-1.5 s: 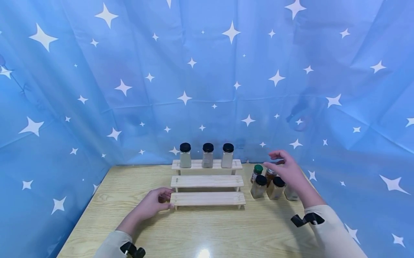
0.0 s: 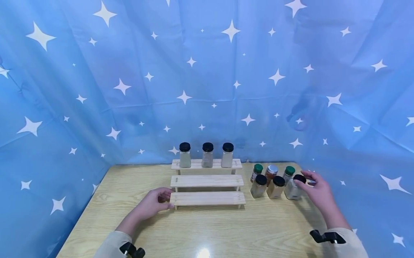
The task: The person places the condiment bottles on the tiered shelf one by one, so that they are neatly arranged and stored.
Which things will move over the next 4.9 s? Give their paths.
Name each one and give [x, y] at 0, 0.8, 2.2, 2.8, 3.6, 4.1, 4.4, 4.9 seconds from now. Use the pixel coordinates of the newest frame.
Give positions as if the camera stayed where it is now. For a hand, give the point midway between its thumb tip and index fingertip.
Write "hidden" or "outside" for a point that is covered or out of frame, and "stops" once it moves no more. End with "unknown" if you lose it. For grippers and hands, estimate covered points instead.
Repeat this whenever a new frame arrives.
black-capped jar of pale seasoning: [295, 187] [295, 187] [296, 175] [286, 172] [262, 173] [246, 174] [236, 174] [221, 172]
right hand: [304, 176] [302, 179] [307, 166] [294, 163] [268, 162] [250, 164] [240, 165] [224, 164]

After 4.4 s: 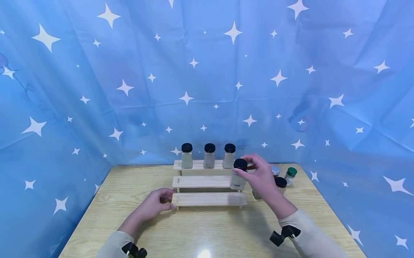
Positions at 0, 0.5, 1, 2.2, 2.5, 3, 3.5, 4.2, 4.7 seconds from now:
black-capped jar of pale seasoning: [239, 174] [224, 173] [210, 173] [190, 173] [188, 173] stops
right hand: [242, 166] [226, 164] [211, 164] [192, 166] [189, 166] [188, 167] [187, 166] [188, 166] [192, 166]

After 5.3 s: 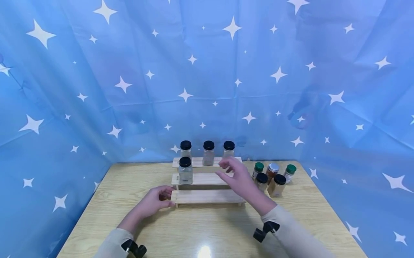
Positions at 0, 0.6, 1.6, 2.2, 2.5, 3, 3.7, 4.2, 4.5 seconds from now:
black-capped jar of orange-tan spice: [277, 186] [277, 186] [277, 186] [276, 186] [276, 185] [276, 186] [277, 184] [282, 178] [279, 175]
right hand: [222, 169] [264, 170] [285, 177] [284, 179] [283, 180] [283, 180] [284, 178] [287, 171] [284, 169]

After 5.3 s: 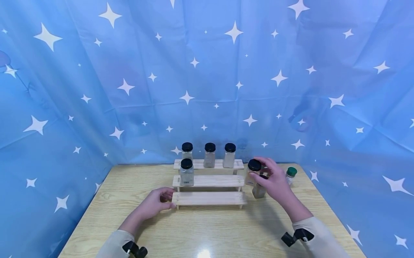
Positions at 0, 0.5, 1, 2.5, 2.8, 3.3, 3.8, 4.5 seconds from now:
black-capped jar of orange-tan spice: [252, 173] [237, 173] [225, 174] [210, 173] stops
right hand: [257, 167] [241, 167] [228, 169] [213, 168] [213, 168] [213, 168] [213, 168] [222, 168]

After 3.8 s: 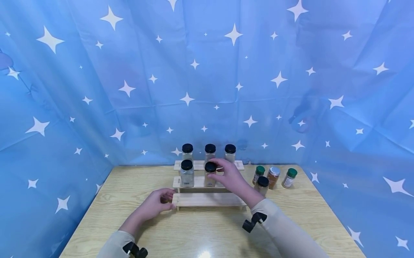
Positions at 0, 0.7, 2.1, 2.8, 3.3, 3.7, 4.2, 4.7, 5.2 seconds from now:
right hand: [213, 169] [222, 169] [265, 178] [267, 182] [266, 182] [265, 184] [265, 184] [265, 183] [263, 177]

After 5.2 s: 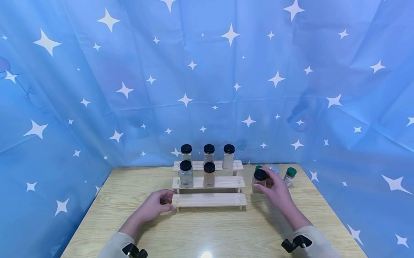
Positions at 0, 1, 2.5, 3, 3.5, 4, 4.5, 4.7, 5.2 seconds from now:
black-capped jar of brown spice: [259, 181] [248, 175] [230, 174] stops
right hand: [262, 177] [250, 171] [233, 170] [232, 170] [232, 171] [239, 172] [262, 171] [270, 170] [285, 167]

